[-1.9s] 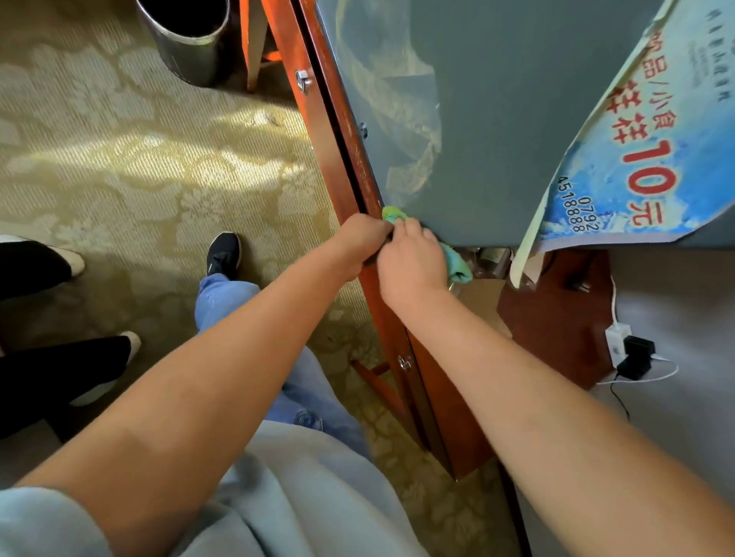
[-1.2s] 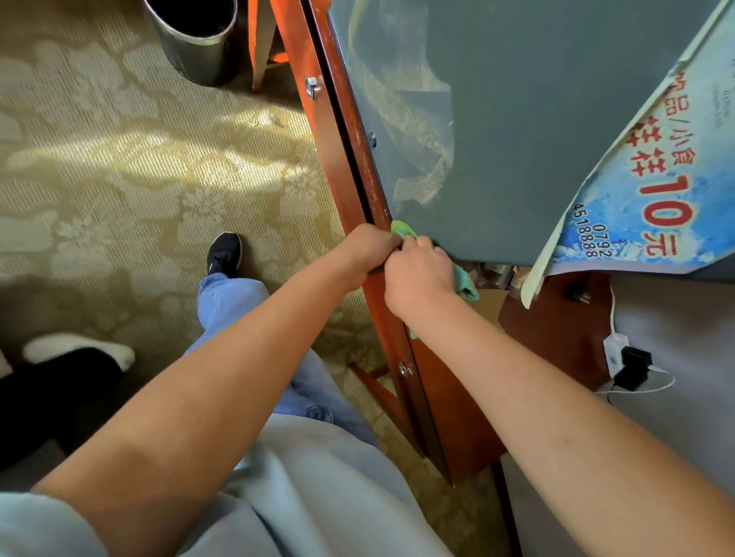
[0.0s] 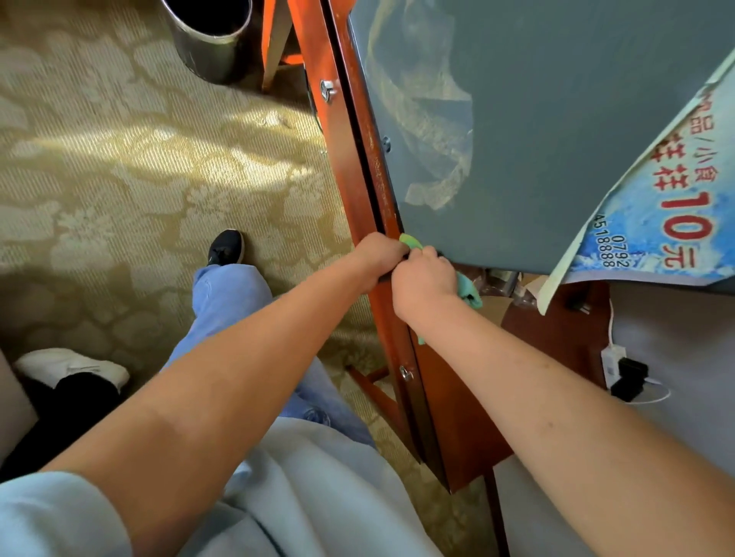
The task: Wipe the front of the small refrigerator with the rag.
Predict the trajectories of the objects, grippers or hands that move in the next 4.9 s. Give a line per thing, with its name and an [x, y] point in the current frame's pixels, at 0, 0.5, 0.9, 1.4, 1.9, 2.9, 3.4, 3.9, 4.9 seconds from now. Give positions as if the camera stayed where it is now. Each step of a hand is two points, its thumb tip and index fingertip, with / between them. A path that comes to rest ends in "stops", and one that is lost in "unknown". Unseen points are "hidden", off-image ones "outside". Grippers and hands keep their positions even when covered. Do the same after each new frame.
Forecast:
green cleaning rag: [457, 279] [455, 270] [456, 237] [485, 240] [510, 233] [543, 189] [531, 199] [514, 214] [449, 229]
left hand: [404, 251]/[406, 261] [399, 244]/[402, 254] [399, 207]/[404, 221] [424, 199]/[420, 215] [441, 183]/[432, 201] [460, 149]/[444, 156] [448, 157]/[437, 163] [443, 173]/[434, 181] [397, 197]/[395, 206]
right hand: [411, 282]/[412, 260] [412, 266]/[415, 239] [403, 232]/[410, 205] [432, 233]/[435, 205] [449, 231]/[451, 203] [464, 194]/[462, 175] [445, 194]/[451, 174] [428, 200]/[437, 182] [390, 216]/[391, 210]

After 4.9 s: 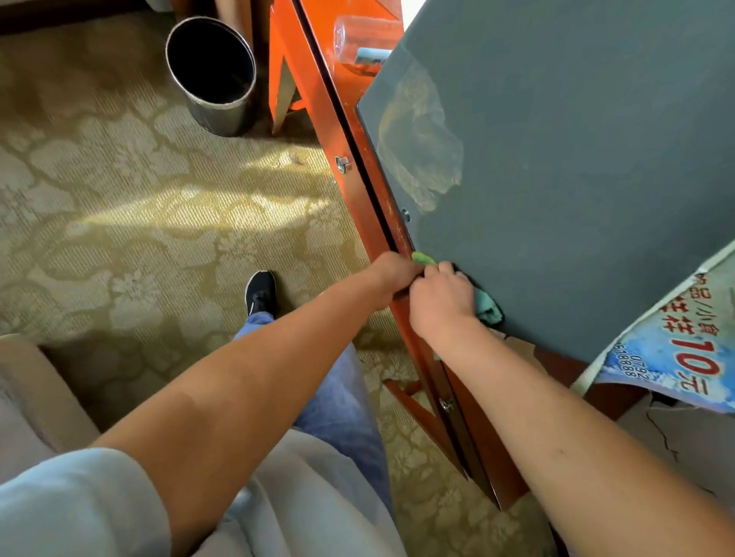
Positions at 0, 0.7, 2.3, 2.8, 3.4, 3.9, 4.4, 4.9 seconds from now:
green cleaning rag: [475, 296] [470, 279] [429, 250] [455, 254] [473, 238] [496, 249] [496, 240] [516, 172]
left hand: [423, 268]/[422, 277] [417, 260]/[417, 267] [380, 213]/[382, 225] [394, 231]/[398, 241] [399, 222]/[406, 223] [415, 229]/[425, 231] [423, 216]/[428, 218] [427, 141]/[421, 137]
right hand: [419, 292]/[418, 280] [419, 280]/[421, 264] [381, 238]/[381, 222] [401, 252]/[400, 233] [414, 240]/[415, 220] [431, 252]/[428, 238] [435, 247]/[427, 234] [438, 181]/[432, 166]

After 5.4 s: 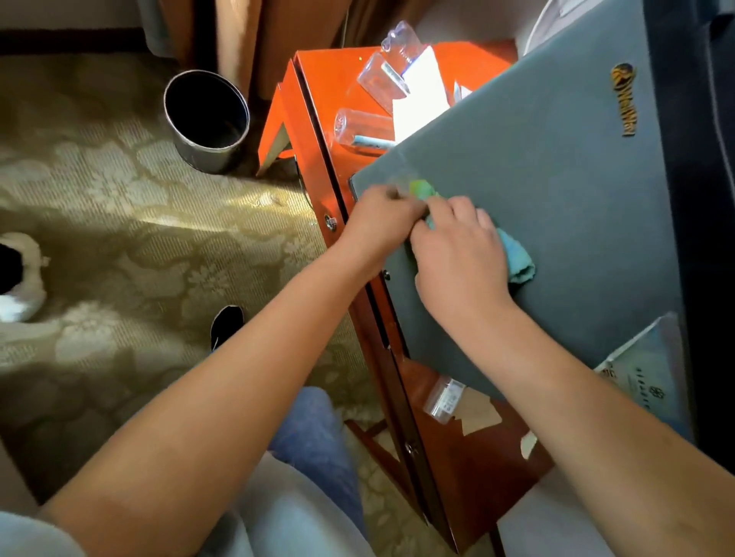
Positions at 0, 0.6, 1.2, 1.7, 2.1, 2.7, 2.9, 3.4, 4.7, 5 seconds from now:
green cleaning rag: [502, 245] [490, 236] [485, 215] [519, 211] [457, 198] [444, 247] [445, 264] [434, 271] [400, 205] [432, 186]
left hand: [422, 209]/[423, 214] [410, 188]/[408, 200] [403, 159]/[406, 172] [421, 142]/[416, 159] [384, 153]/[386, 158] [376, 219]/[378, 216] [375, 244]/[379, 243] [363, 254]/[361, 249] [343, 171]/[346, 173] [381, 145]/[380, 139]
right hand: [436, 257]/[431, 240] [420, 222]/[416, 207] [414, 185]/[409, 172] [425, 184]/[421, 166] [387, 178]/[382, 165] [376, 236]/[373, 225] [377, 257]/[373, 247] [370, 264]/[369, 254] [347, 194]/[347, 186] [381, 172]/[378, 158]

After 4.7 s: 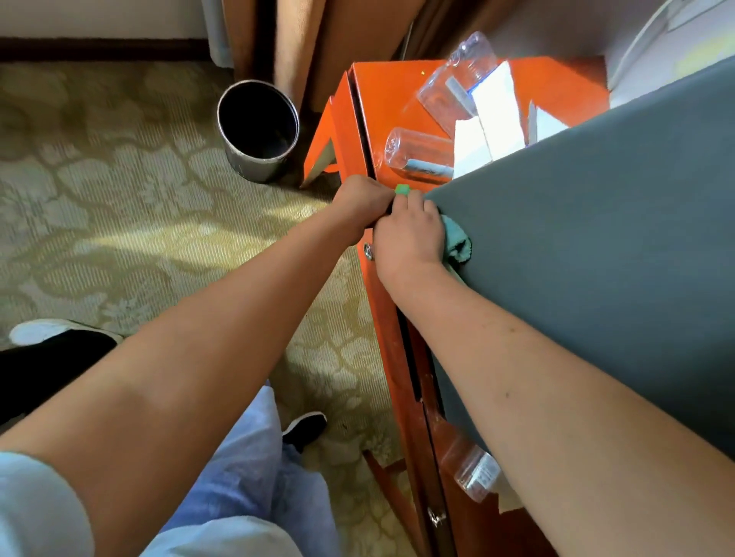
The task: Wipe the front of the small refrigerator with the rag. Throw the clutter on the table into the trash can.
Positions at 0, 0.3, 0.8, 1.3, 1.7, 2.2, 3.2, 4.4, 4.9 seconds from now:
green cleaning rag: [448, 235] [489, 219] [713, 177] outside outside outside outside hidden hidden
left hand: [390, 200]/[393, 202] [440, 177]/[438, 170] outside unknown
right hand: [391, 228]/[393, 217] [437, 212]/[434, 192] outside unknown

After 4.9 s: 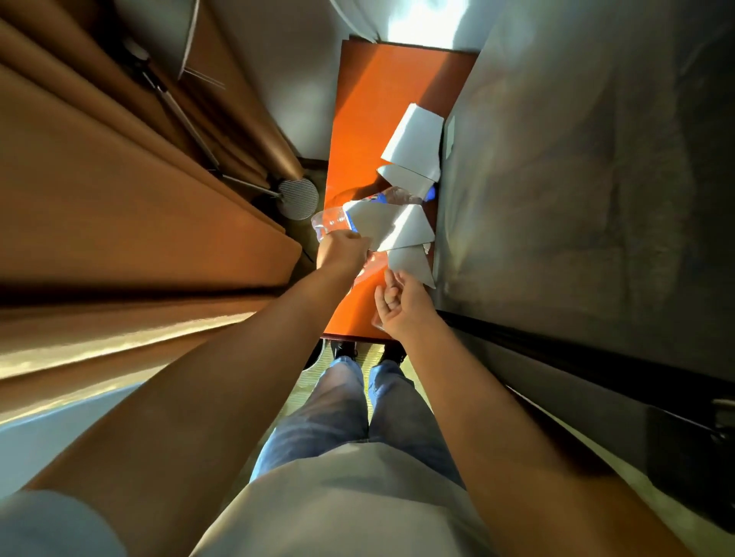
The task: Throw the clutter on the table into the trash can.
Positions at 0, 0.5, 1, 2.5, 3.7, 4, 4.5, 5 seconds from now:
long white cardboard scrap: [389, 225] [344, 234] [247, 336] [269, 355] stops
small white cardboard scrap: [411, 264] [377, 272] [285, 357] stops
squarish white cardboard scrap: [416, 140] [416, 140] [416, 140] [416, 140] [416, 140] [416, 140] [418, 131] [397, 122]
tapered white cardboard scrap: [407, 179] [407, 179] [407, 179] [407, 179] [407, 179] [407, 179] [395, 167] [359, 224]
left hand: [367, 242]/[370, 248] [330, 259]/[329, 255] [234, 358]/[236, 351] [259, 381]/[257, 371] [351, 193]/[345, 185] [371, 171]/[371, 154] [393, 157]/[392, 156] [381, 142]/[386, 141]
right hand: [397, 269]/[387, 273] [363, 288]/[360, 289] [280, 379]/[281, 377] [285, 378]/[279, 381] [373, 204]/[378, 197] [383, 176]/[402, 158] [379, 173]/[412, 148] [386, 169]/[404, 140]

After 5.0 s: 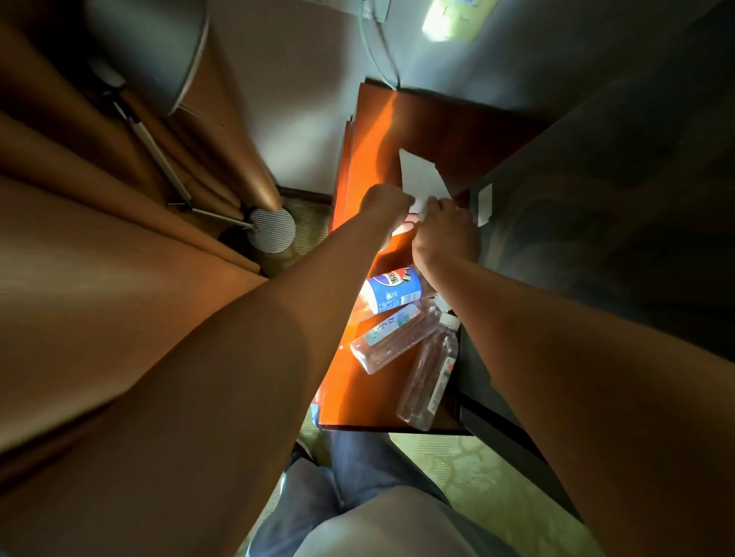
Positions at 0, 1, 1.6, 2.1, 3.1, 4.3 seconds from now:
squarish white cardboard scrap: [421, 180] [217, 400] [241, 456] [259, 419] stops
tapered white cardboard scrap: [384, 296] [289, 465] [284, 477] [265, 427] stops
clear bottle with white cap: [430, 374] [430, 374] [430, 374] [430, 374] [430, 374] [383, 428]
left hand: [408, 204]/[413, 202] [189, 478]/[189, 458] [222, 489]/[223, 491] [244, 470]/[241, 458] [353, 463]/[354, 441] [381, 470]/[359, 441]
right hand: [414, 236]/[435, 205] [304, 468]/[304, 463] [291, 477]/[288, 488] [282, 464]/[288, 449] [366, 479]/[358, 464] [361, 497]/[365, 480]

